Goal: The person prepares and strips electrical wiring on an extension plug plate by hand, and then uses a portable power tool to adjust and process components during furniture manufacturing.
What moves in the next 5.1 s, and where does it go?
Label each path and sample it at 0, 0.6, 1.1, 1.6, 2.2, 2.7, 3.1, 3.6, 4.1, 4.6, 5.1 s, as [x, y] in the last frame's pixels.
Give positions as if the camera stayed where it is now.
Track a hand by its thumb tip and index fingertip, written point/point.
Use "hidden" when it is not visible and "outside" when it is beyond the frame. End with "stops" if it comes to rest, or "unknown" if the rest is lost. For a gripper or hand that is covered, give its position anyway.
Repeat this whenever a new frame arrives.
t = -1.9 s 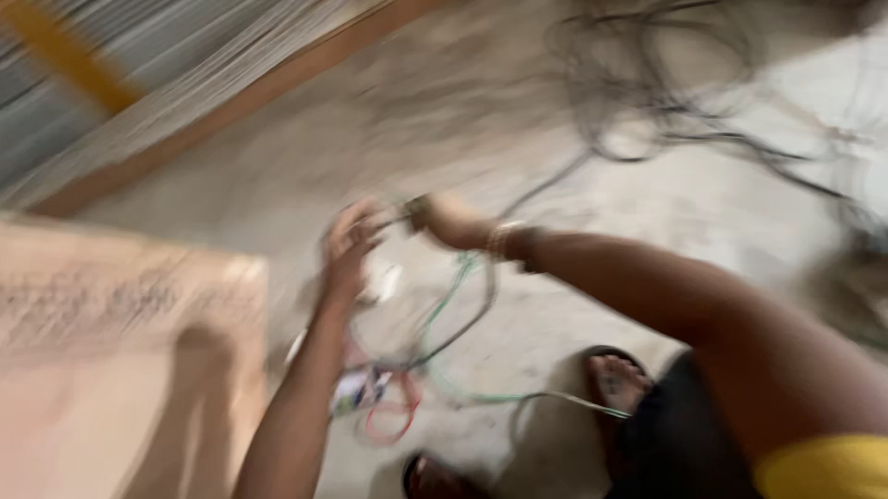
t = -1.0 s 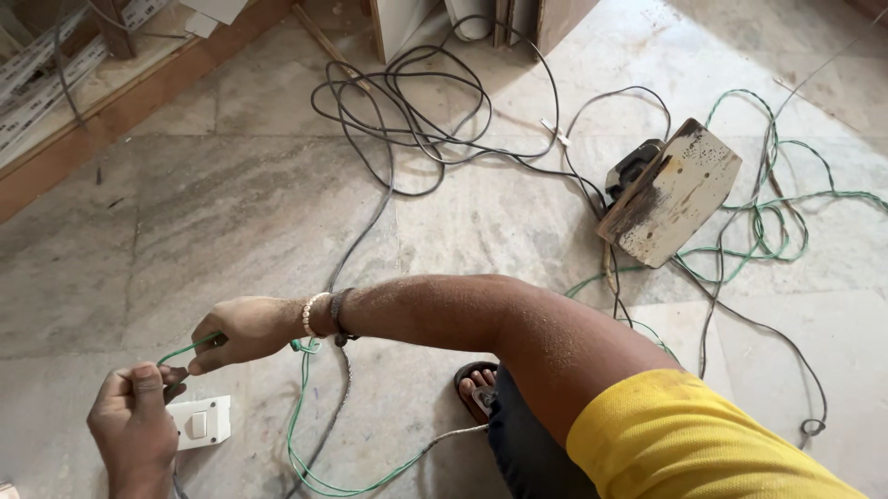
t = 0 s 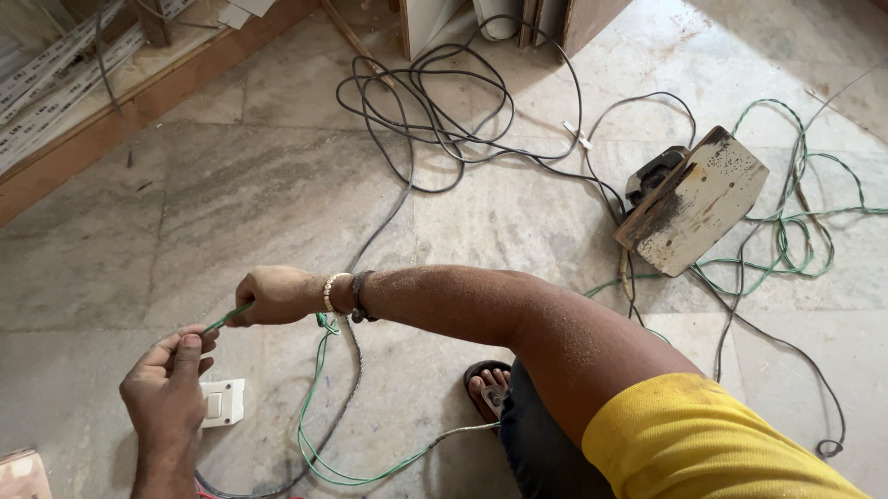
green twisted electrical wire: [326, 323] [311, 341] [317, 366] [251, 371] [201, 376] [222, 400] [208, 419] [221, 433] [227, 435] [228, 446] [243, 451]
left hand: [193, 338]/[202, 329] [163, 344]/[169, 339] [189, 335]/[198, 330] [150, 348]/[163, 359] [176, 371]/[131, 345] [209, 360]/[180, 357] [145, 408]/[142, 409] [175, 430]/[169, 429] [186, 423]/[181, 424] [194, 420]/[189, 417] [200, 426]/[201, 417]
right hand: [213, 331]/[247, 322] [179, 313]/[211, 326] [192, 326]/[206, 327] [226, 308]/[215, 284] [248, 334]/[249, 326] [243, 359]/[246, 341] unknown

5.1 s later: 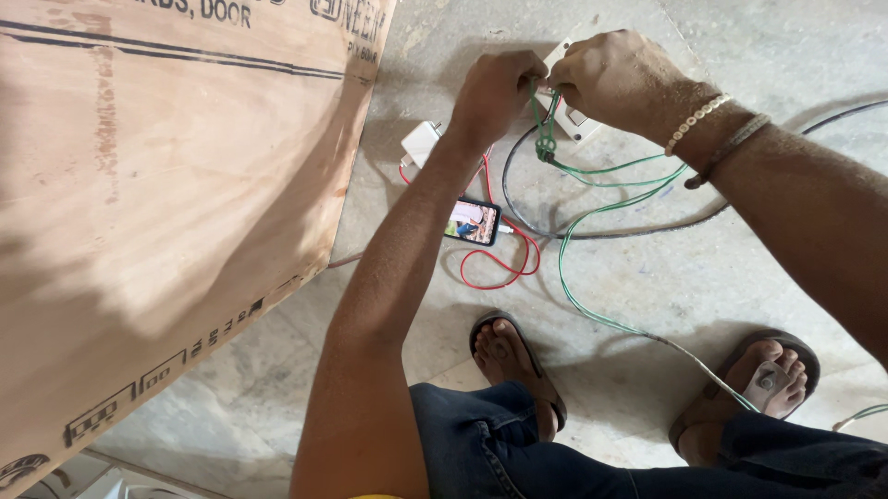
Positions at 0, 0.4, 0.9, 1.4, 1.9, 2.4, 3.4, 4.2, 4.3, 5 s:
green twisted electrical wire: [545, 147] [550, 170] [567, 151] [584, 150] [601, 135] [631, 153] [723, 208] outside outside outside
long black power cable: [673, 227] [673, 227] [673, 227] [673, 227] [673, 227] [673, 230] outside outside outside outside
left hand: [533, 78]/[544, 71] [542, 89]/[543, 87] [543, 85]/[544, 88] [553, 90]/[553, 84] [554, 72]/[546, 76] [573, 95]/[555, 113] outside/[871, 62] outside outside outside
right hand: [558, 90]/[560, 83] [566, 112]/[559, 109] [566, 93]/[569, 92] [575, 98]/[577, 92] [578, 76]/[573, 71] unknown

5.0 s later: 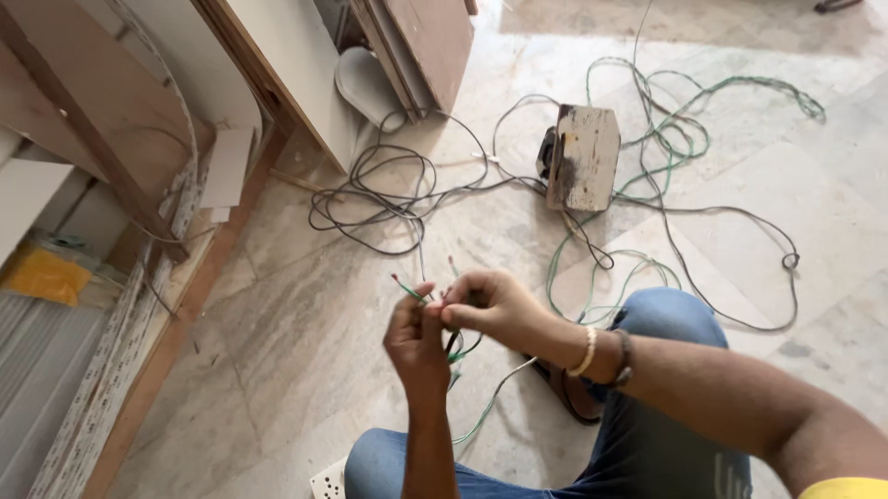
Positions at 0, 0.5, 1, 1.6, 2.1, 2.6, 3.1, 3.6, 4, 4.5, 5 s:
green twisted electrical wire: [455, 369] [465, 364] [456, 366] [482, 313] [456, 382] [500, 331] [516, 338] [468, 378] [465, 386] [476, 366] [471, 386]
long black power cable: [452, 341] [409, 276] [438, 352] [415, 322] [400, 327] [416, 337] [423, 337] [406, 318] [404, 311] [409, 300] [413, 307]
left hand: [432, 302]/[432, 284] [458, 327]/[452, 311] [432, 314]/[437, 309] [488, 320]/[497, 311] [466, 335]/[492, 347] [497, 344]/[496, 339] [511, 349]/[505, 342] [477, 336]/[483, 337] [482, 337]/[475, 340] [468, 324]/[470, 332] [491, 341]/[491, 341]
right hand: [447, 311]/[450, 308] [459, 335]/[469, 328] [466, 314]/[469, 314] [506, 299]/[495, 289] [485, 325]/[475, 318] [510, 334]/[511, 319] [516, 327]/[531, 345] [492, 336]/[477, 324] [493, 325]/[505, 332] [474, 331]/[472, 312] [486, 324]/[511, 335]

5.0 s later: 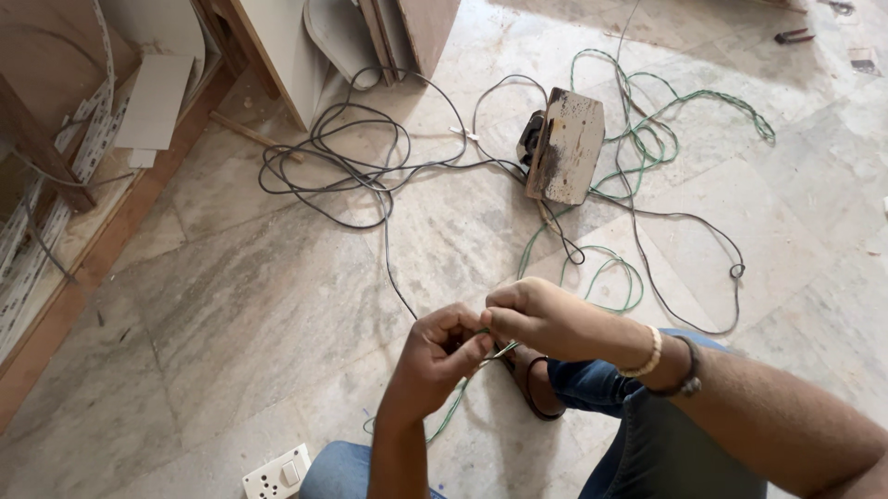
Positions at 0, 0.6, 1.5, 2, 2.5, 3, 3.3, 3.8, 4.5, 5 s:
green twisted electrical wire: [461, 388] [465, 399] [456, 411] [458, 409] [452, 410] [450, 403] [418, 353] [427, 350] stops
long black power cable: [401, 294] [405, 294] [396, 304] [396, 302] [392, 302] [438, 346] [431, 352] [371, 297] [367, 309] [365, 305]
left hand: [487, 339]/[486, 338] [458, 331]/[469, 334] [468, 334]/[476, 359] [472, 331]/[476, 338] [469, 322]/[472, 327] [429, 294]/[446, 310] [413, 300]/[434, 311] [423, 305]/[442, 302] [423, 308]/[446, 305] [424, 307]/[448, 307]
right hand: [482, 320]/[507, 333] [478, 329]/[464, 317] [484, 337]/[477, 329] [479, 323]/[494, 340] [472, 308]/[483, 321] [459, 258]/[447, 259] [450, 284]/[436, 253] [459, 302]/[430, 272] [465, 289]/[436, 289] [463, 279]/[444, 265]

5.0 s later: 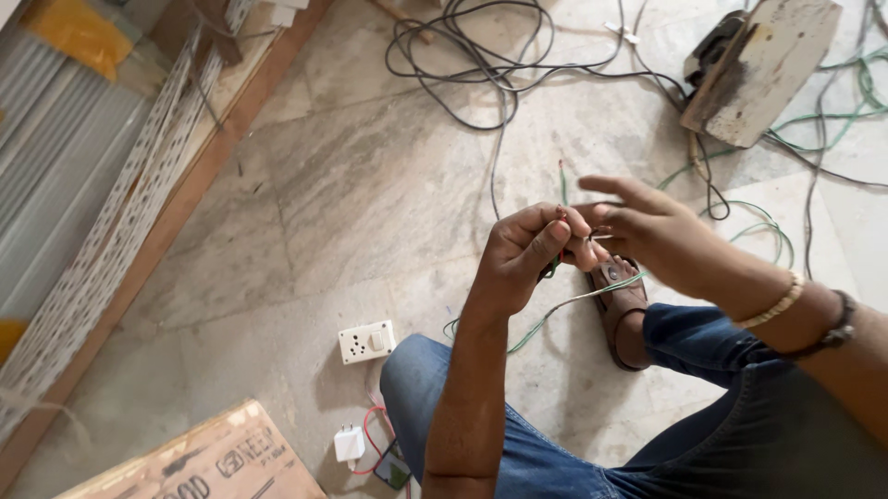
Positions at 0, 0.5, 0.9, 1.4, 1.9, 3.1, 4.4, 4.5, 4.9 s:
green twisted electrical wire: [549, 269] [557, 279] [555, 268] [547, 273] [555, 241] [568, 279] [545, 262] [546, 254] [545, 305]
long black power cable: [495, 205] [512, 208] [564, 276] [557, 274] [508, 205] [519, 202] [531, 203] [529, 204] [539, 328]
left hand: [559, 223]/[584, 229] [571, 235]/[592, 246] [565, 217]/[584, 227] [551, 215]/[571, 225] [598, 231]/[598, 216] [598, 226]/[589, 238] [583, 252]/[575, 262] [581, 245]/[576, 263] [556, 225]/[562, 249]
right hand: [604, 203]/[581, 183] [600, 217]/[587, 189] [602, 231]/[570, 217] [592, 228]/[578, 230] [616, 228]/[606, 222] [606, 236]/[606, 229] [591, 247]/[592, 275] [594, 247]/[595, 265] [595, 245]/[583, 230]

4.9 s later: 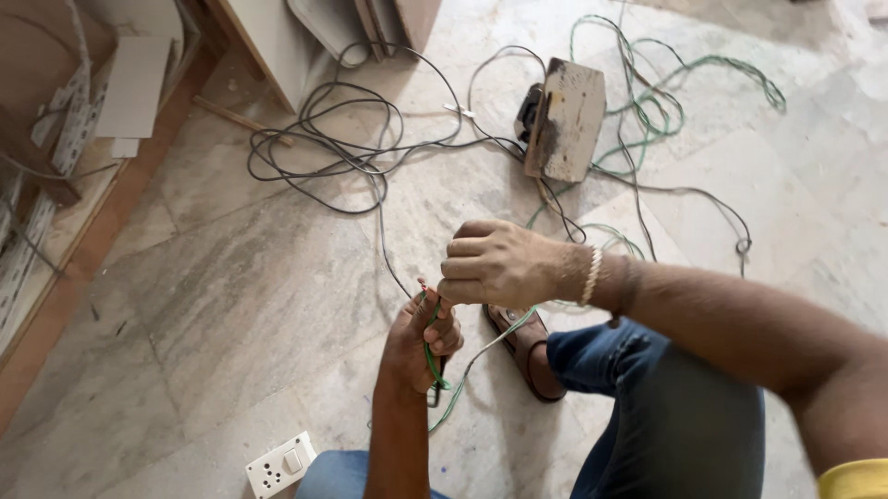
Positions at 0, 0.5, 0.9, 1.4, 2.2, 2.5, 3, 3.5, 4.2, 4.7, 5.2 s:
green twisted electrical wire: [436, 371] [429, 355] [431, 363] [419, 368] [395, 397] [401, 388] [404, 380] [388, 364] [405, 340] [399, 347] [394, 348]
long black power cable: [436, 396] [398, 272] [403, 281] [394, 273] [382, 412] [392, 404] [398, 400] [369, 369] [396, 362] [391, 368] [384, 369]
left hand: [428, 292]/[440, 312] [419, 309]/[421, 320] [425, 312]/[435, 332] [404, 313]/[418, 334] [345, 323]/[358, 350] [364, 315]/[380, 336] [347, 318]/[377, 331] [333, 337]/[344, 332] [347, 331]/[353, 318] [349, 342]/[356, 332] [324, 351]/[334, 344]
right hand: [459, 303]/[444, 293] [415, 290]/[450, 315] [429, 310]/[451, 322] [408, 310]/[425, 313] [371, 341]/[359, 329] [388, 332]/[383, 317] [375, 329]/[369, 320] [349, 307]/[348, 315] [369, 287]/[368, 295] [357, 315]/[347, 313] [344, 326]/[344, 324]

